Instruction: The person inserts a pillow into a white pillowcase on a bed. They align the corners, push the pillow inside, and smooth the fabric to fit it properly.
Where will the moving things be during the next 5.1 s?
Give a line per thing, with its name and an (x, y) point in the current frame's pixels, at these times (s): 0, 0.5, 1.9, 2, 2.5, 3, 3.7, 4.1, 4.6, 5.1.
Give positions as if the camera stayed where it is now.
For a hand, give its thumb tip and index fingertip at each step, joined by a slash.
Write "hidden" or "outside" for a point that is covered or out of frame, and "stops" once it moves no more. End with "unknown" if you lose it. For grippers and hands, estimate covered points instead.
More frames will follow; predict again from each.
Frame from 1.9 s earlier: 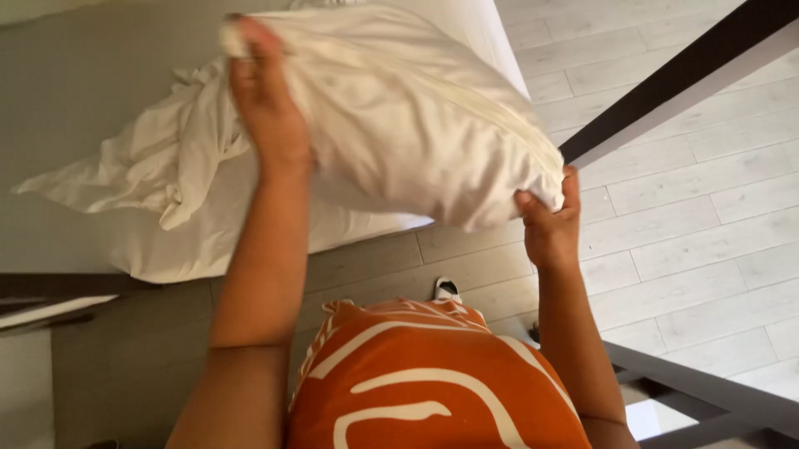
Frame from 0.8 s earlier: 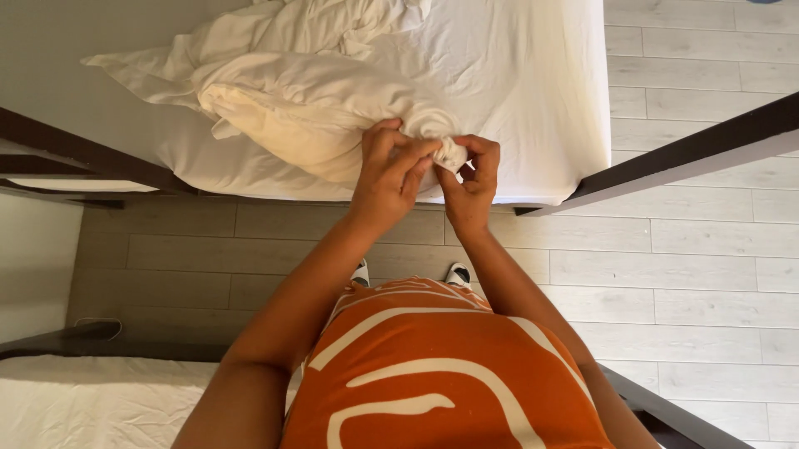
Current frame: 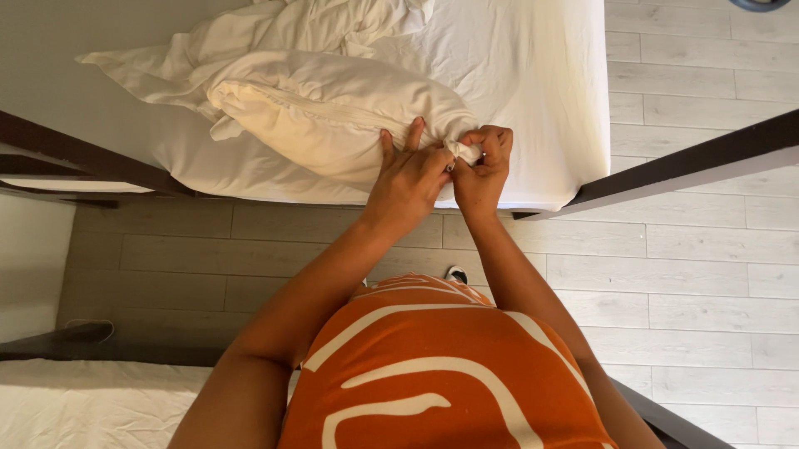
white zippered pillowcase: (335, 112) (329, 108) (396, 122) (392, 122) (405, 131) (431, 129) (540, 135) (519, 165) (523, 164) (444, 151)
navy star-patterned pillow: hidden hidden hidden hidden hidden (442, 139) (537, 180) (505, 188) (493, 194) (522, 163)
left hand: (448, 178)/(448, 154) (437, 148)/(430, 137) (334, 125)/(323, 131) (331, 125)/(319, 130) (273, 123)/(263, 128) (338, 132)/(278, 83) (458, 122)/(465, 118) (465, 92)/(477, 77) (416, 113)/(413, 103) (436, 180)/(422, 167)
right hand: (454, 156)/(462, 143) (442, 162)/(463, 134) (529, 143)/(531, 140) (529, 144)/(531, 140) (548, 154)/(551, 145) (575, 168)/(575, 162) (491, 197)/(546, 146) (474, 210)/(521, 180) (510, 214)/(527, 191) (568, 168)/(553, 174)

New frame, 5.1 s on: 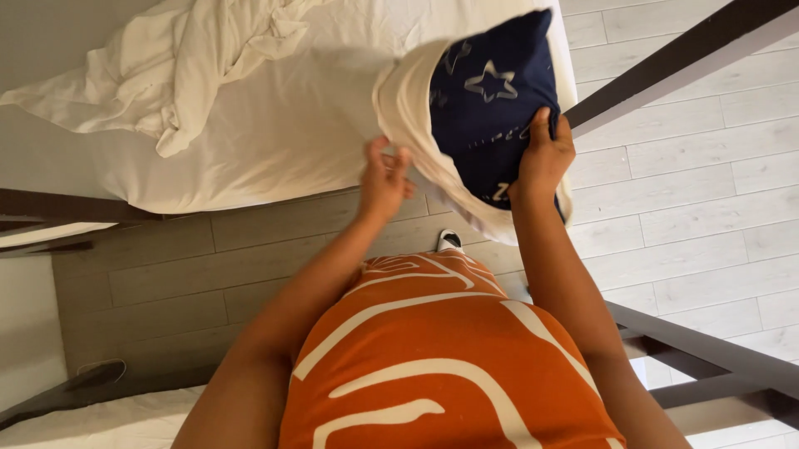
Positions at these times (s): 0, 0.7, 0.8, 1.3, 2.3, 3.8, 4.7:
white zippered pillowcase: (409, 118) (401, 87) (390, 81) (386, 113) (379, 102) (371, 105) (437, 72)
navy star-patterned pillow: (493, 112) (489, 88) (469, 89) (537, 152) (440, 166) (425, 203) (463, 178)
left hand: (409, 151)/(394, 141) (411, 136)/(413, 125) (407, 124)/(412, 114) (508, 75)/(510, 64) (341, 146)/(353, 145) (402, 158)/(402, 143) (385, 155)/(379, 142)
right hand: (543, 106)/(529, 116) (483, 126)/(551, 96) (445, 155)/(510, 122) (491, 175)/(490, 162) (454, 175)/(442, 180) (414, 217)/(426, 229) (534, 118)/(545, 93)

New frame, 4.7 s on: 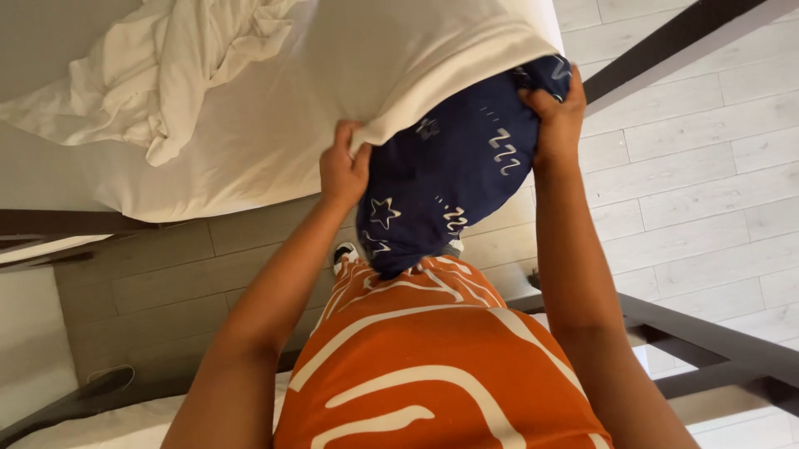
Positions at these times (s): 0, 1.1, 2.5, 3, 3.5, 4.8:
white zippered pillowcase: (418, 56) (381, 108) (369, 118) (310, 82) (282, 81) (306, 136)
navy star-patterned pillow: (449, 168) (459, 211) (447, 212) (411, 186) (388, 206) (460, 231)
left hand: (367, 146)/(362, 133) (421, 168)/(420, 152) (384, 150)/(393, 155) (356, 119)/(326, 101) (326, 112)/(311, 80) (374, 153)/(399, 155)
right hand: (521, 103)/(532, 76) (453, 205)/(468, 204) (505, 156)/(506, 174) (428, 114)/(430, 89) (396, 206)/(395, 174) (469, 158)/(453, 183)

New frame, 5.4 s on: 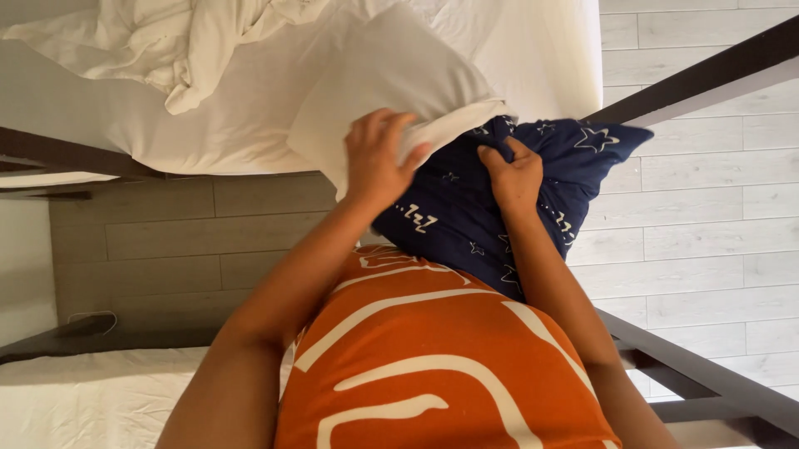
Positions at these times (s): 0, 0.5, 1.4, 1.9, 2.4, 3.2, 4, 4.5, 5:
white zippered pillowcase: (393, 87) (354, 64) (296, 53) (363, 112) (379, 106) (344, 115) (322, 44) (386, 77) (356, 76)
navy star-patterned pillow: (506, 200) (497, 181) (532, 151) (494, 231) (477, 220) (526, 205) (538, 128) (497, 221) (521, 238)
left hand: (419, 141)/(403, 119) (385, 104)/(390, 76) (353, 40)/(368, 53) (387, 125)/(396, 129) (394, 140)/(385, 134) (454, 108)/(445, 64) (374, 54)/(392, 48) (380, 106)/(405, 106) (450, 146)/(438, 101)
right hand: (484, 149)/(489, 158) (456, 194)/(478, 205) (449, 207)/(481, 192) (496, 131)/(514, 148) (503, 167)/(507, 185) (469, 188)/(498, 197) (494, 164)/(541, 129) (463, 193)/(472, 173) (448, 195)/(456, 190)

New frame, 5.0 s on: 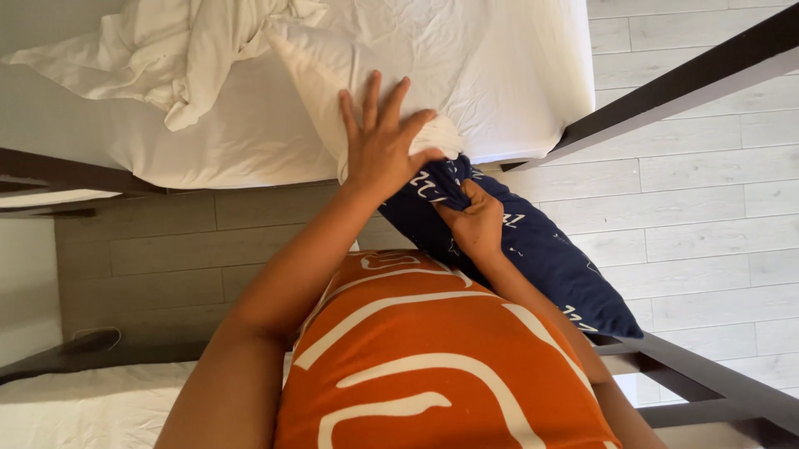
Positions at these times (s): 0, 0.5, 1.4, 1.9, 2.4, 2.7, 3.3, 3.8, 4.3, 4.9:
white zippered pillowcase: (343, 94) (324, 103) (448, 69) (386, 89) (355, 105) (330, 115) (399, 98) (400, 103) (360, 113) (368, 86)
navy star-patterned pillow: (512, 243) (488, 222) (531, 208) (561, 232) (560, 222) (553, 217) (481, 217) (464, 208) (524, 214) (513, 207)
left hand: (438, 156)/(424, 114) (366, 88)/(356, 85) (362, 112)/(353, 86) (412, 119)/(398, 111) (444, 131)/(430, 95) (395, 89)/(371, 94) (372, 116)/(406, 109) (330, 130)/(343, 138) (433, 149)/(418, 115) (400, 102)/(387, 64)
right hand: (438, 204)/(446, 198) (449, 197)/(466, 194) (517, 104)/(534, 97) (432, 184)/(457, 171) (418, 192)/(441, 184) (415, 201)/(439, 195) (527, 101)/(517, 112) (495, 148)/(494, 169) (468, 168)/(480, 187) (444, 194)/(459, 210)

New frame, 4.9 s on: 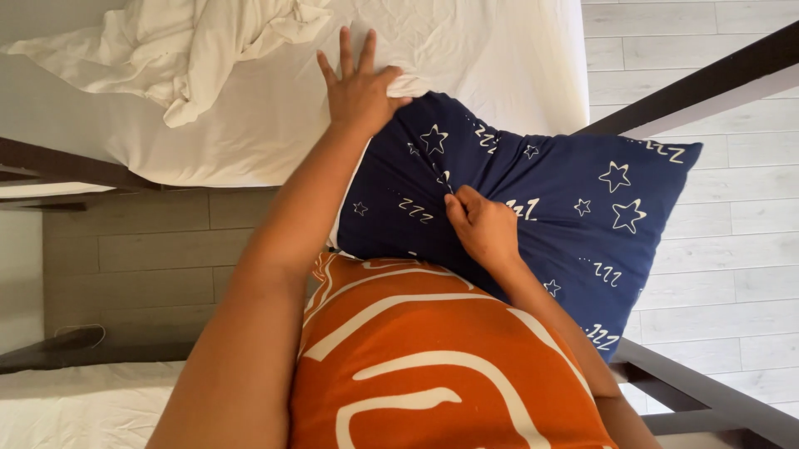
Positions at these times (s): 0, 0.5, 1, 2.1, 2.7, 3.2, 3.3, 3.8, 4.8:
white zippered pillowcase: (381, 87) (391, 89) (343, 84) (302, 153) (361, 171) (381, 165) (386, 177) (391, 185) (355, 175)
navy star-patterned pillow: (518, 212) (491, 193) (506, 198) (466, 87) (501, 70) stops
left hand: (411, 104)/(400, 67) (402, 72)/(392, 76) (311, 50)/(324, 48) (217, 113)/(254, 88) (360, 145)/(361, 114) (376, 134)/(344, 105) (387, 132)/(369, 117) (410, 120)/(403, 118) (397, 134)/(380, 131)
right hand: (450, 195)/(464, 212) (453, 149)/(515, 80) (436, 162)/(456, 144) (416, 27)/(418, 27) (397, 137)/(390, 138) (429, 128)/(414, 130) (426, 129)/(412, 130) (393, 138)/(394, 123) (428, 136)/(422, 141)

